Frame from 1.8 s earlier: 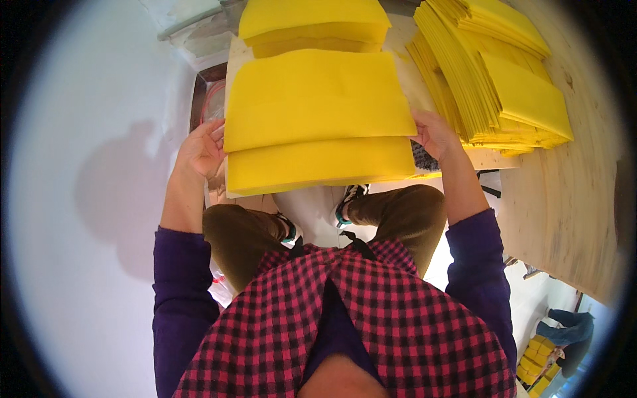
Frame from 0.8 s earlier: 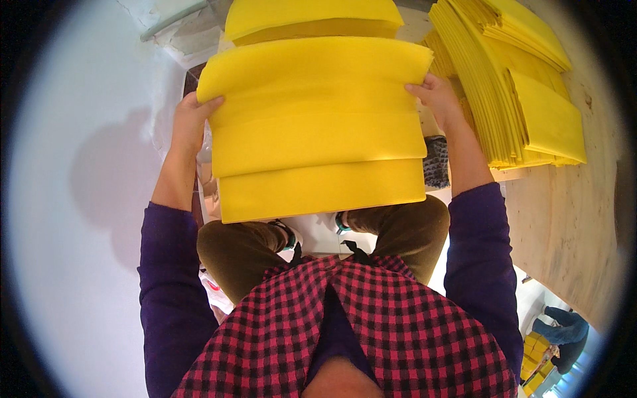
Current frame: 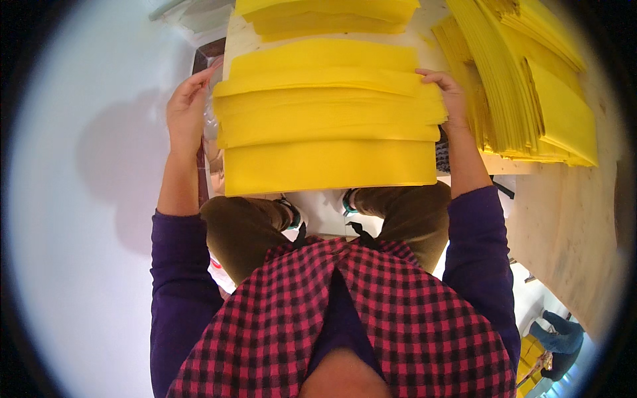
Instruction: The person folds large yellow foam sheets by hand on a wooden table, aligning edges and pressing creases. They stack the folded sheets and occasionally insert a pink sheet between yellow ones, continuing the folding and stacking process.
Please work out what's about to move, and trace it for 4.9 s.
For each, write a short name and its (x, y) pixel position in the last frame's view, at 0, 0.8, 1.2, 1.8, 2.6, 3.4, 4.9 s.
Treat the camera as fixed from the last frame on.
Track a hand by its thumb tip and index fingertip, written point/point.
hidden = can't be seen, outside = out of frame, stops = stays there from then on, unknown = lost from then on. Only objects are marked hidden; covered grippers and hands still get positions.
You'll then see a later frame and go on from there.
left hand: (209, 89)/(213, 73) (297, 111)/(305, 73) (305, 115)/(306, 83) (307, 116)/(307, 85) (307, 116)/(308, 86) (325, 90)/(315, 60) (312, 75)/(285, 47)
right hand: (424, 81)/(422, 80) (425, 88)/(424, 82) (429, 84)/(424, 81) (459, 78)/(434, 68) (405, 72)/(410, 53) (340, 101)/(355, 68) (367, 92)/(398, 68)

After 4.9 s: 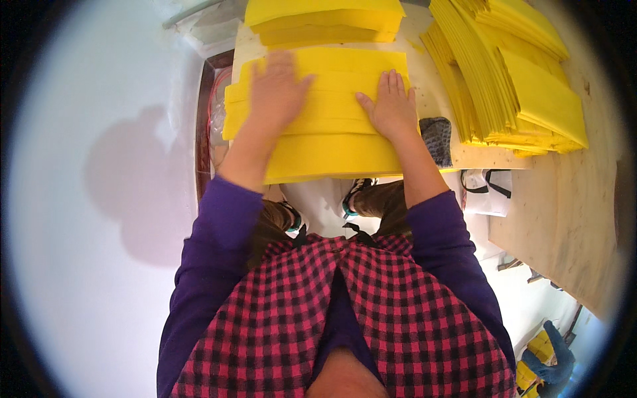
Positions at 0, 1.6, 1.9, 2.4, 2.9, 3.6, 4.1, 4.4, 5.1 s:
bundle of yellow sheets: (323, 102) (315, 105) (314, 107) (309, 96) (352, 14) (381, 21) (376, 23) (378, 35) outside
left hand: (311, 79)/(288, 55) (261, 87)/(244, 72) (258, 87)/(244, 73) (236, 86)/(204, 74) outside outside (353, 29)/(349, 24) (353, 39)/(354, 36) (355, 41)/(363, 37)
right hand: (360, 94)/(388, 72) (313, 80)/(316, 65) (311, 82)/(312, 67) (312, 76)/(311, 66) outside (404, 11)/outside (397, 26)/(391, 16) (394, 34)/(387, 22) (399, 31)/(392, 20)

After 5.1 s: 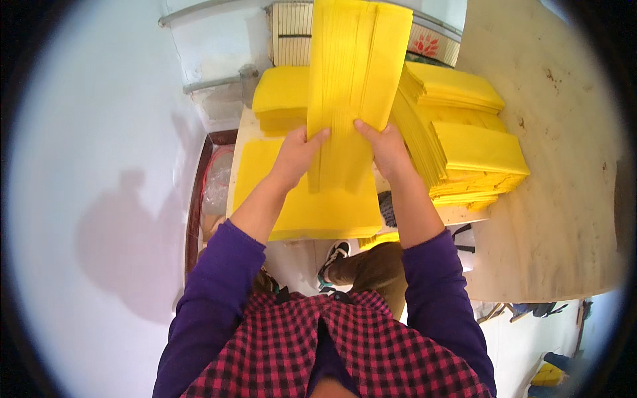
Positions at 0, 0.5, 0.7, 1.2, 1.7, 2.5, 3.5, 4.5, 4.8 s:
bundle of yellow sheets: (348, 99) (339, 143) (332, 188) (331, 199) (329, 211) (327, 213) (329, 207) (340, 221) (356, 220)
left hand: (328, 132)/(334, 129) (324, 147)/(330, 147) (320, 177)/(323, 180) (310, 201)/(315, 204) (309, 217)/(315, 215) (306, 219)/(313, 219) (311, 224)/(318, 221) (347, 199)/(367, 195) (342, 191)/(353, 191)
right hand: (356, 123)/(353, 115) (353, 136)/(341, 136) (347, 167)/(339, 170) (357, 185)/(344, 184) (359, 257)/(365, 230) (345, 277)/(352, 248) (353, 248)/(341, 248) (362, 251)/(361, 253) (390, 248)/(393, 247)

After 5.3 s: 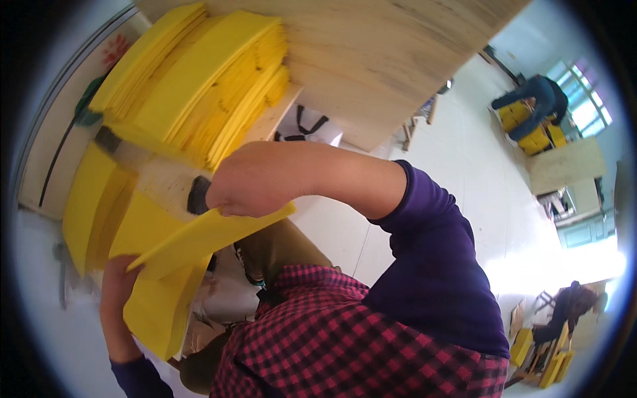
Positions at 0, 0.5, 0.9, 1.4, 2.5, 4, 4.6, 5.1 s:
bundle of yellow sheets: (204, 237) (154, 105) (163, 47) (193, 70) stops
left hand: (139, 269)/(138, 261) (48, 231)/(46, 219) (115, 134)/(119, 106) (148, 140)/(156, 114) (112, 123)/(119, 114) (203, 230)/(217, 210) outside (150, 363)/(143, 351)
right hand: (226, 214)/(235, 203) (251, 11)/(229, 6) outside (271, 25)/(254, 23) (285, 30)/(283, 25) (261, 127)/(250, 130) (210, 193)/(203, 181) (217, 193)/(210, 184)

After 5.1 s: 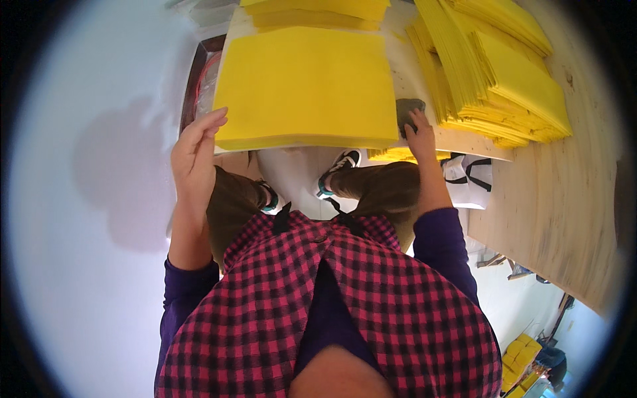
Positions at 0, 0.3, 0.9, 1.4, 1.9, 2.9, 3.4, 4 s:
left hand: (209, 129)/(221, 113) (222, 120)/(229, 114) (238, 80)/(240, 74) (239, 71)/(244, 64) (234, 83)/(240, 79) (235, 77)/(239, 71) (233, 77)/(238, 71) (230, 89)/(235, 82)
right hand: (409, 122)/(413, 112) (412, 118)/(412, 110) (378, 71)/(379, 67) (378, 69)/(380, 65) (374, 82)/(375, 77) (372, 73)/(374, 70) (374, 75)/(374, 72) (376, 92)/(373, 85)

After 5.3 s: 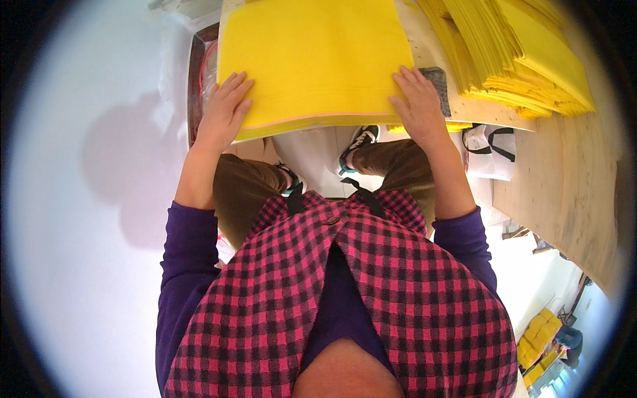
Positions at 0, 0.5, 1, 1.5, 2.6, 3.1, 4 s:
left hand: (247, 100)/(250, 81) (247, 91)/(248, 70) (322, 73)/(334, 53) (350, 83)/(356, 66) stops
right hand: (392, 97)/(398, 75) (432, 90)/(431, 77) (429, 97)/(428, 87) (412, 102)/(416, 90) (405, 104)/(409, 89) (410, 105)/(409, 90) (403, 96)/(419, 77)

